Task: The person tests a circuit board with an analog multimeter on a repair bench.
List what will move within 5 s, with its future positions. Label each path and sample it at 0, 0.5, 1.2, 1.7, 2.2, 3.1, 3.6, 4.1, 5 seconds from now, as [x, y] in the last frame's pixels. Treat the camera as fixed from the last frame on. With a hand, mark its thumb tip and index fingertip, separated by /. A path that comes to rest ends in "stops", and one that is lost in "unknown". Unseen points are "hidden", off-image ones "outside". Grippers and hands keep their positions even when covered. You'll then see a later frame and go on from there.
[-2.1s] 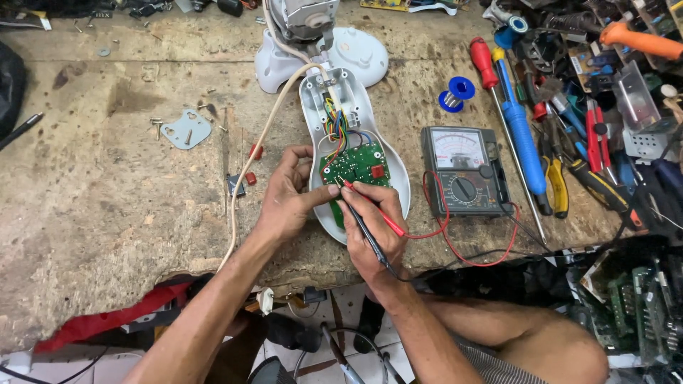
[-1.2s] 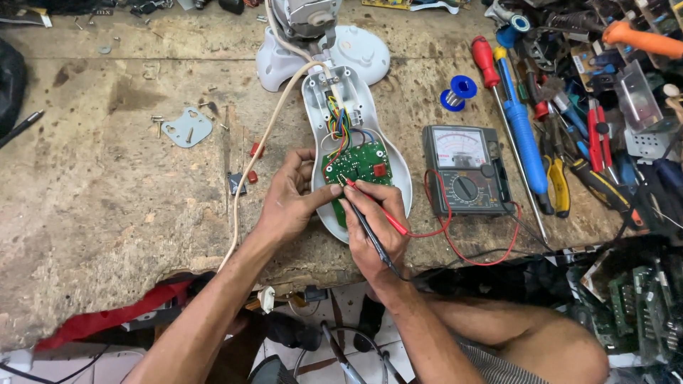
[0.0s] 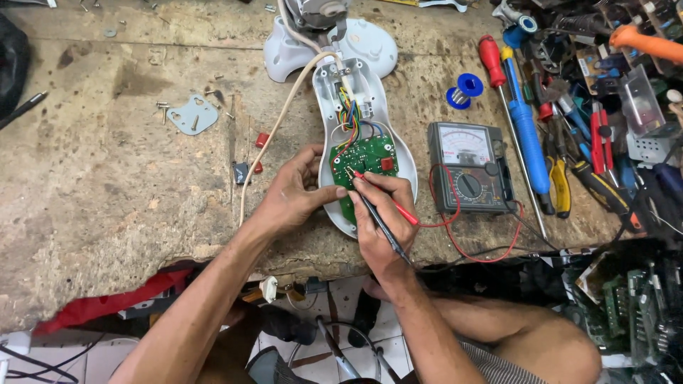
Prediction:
red and black multimeter probes: [386, 210] [394, 222] [391, 223] [391, 223] [393, 224] [392, 225] [392, 224] [395, 238] [394, 238]
left hand: [348, 193]/[340, 147] [350, 190]/[342, 148] [349, 193]/[342, 151] [350, 191]/[341, 148] [352, 194]/[343, 150] [350, 194]/[341, 155] [350, 193]/[341, 153] [351, 193]/[346, 153] [357, 205]/[353, 163]
right hand: [354, 191]/[357, 179] [360, 206]/[364, 195] [356, 204]/[362, 192] [358, 204]/[361, 192] [359, 204]/[362, 192] [360, 205]/[363, 193] [360, 205]/[363, 193] [363, 219]/[368, 208] [363, 217]/[365, 207]

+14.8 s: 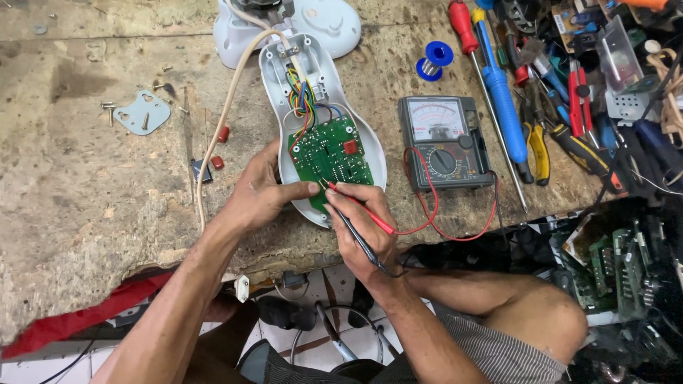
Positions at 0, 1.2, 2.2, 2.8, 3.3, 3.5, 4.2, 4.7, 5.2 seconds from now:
red and black multimeter probes: [361, 220] [362, 219] [385, 233] [370, 233] stops
left hand: [328, 191]/[319, 149] [325, 191]/[317, 148] [319, 191]/[316, 152] [319, 196]/[320, 156] [323, 204]/[322, 156] [324, 204]/[325, 156] [321, 196]/[319, 149] stops
right hand: [329, 204]/[327, 192] [329, 203]/[326, 192] [353, 217]/[356, 204] [334, 217]/[337, 204] stops

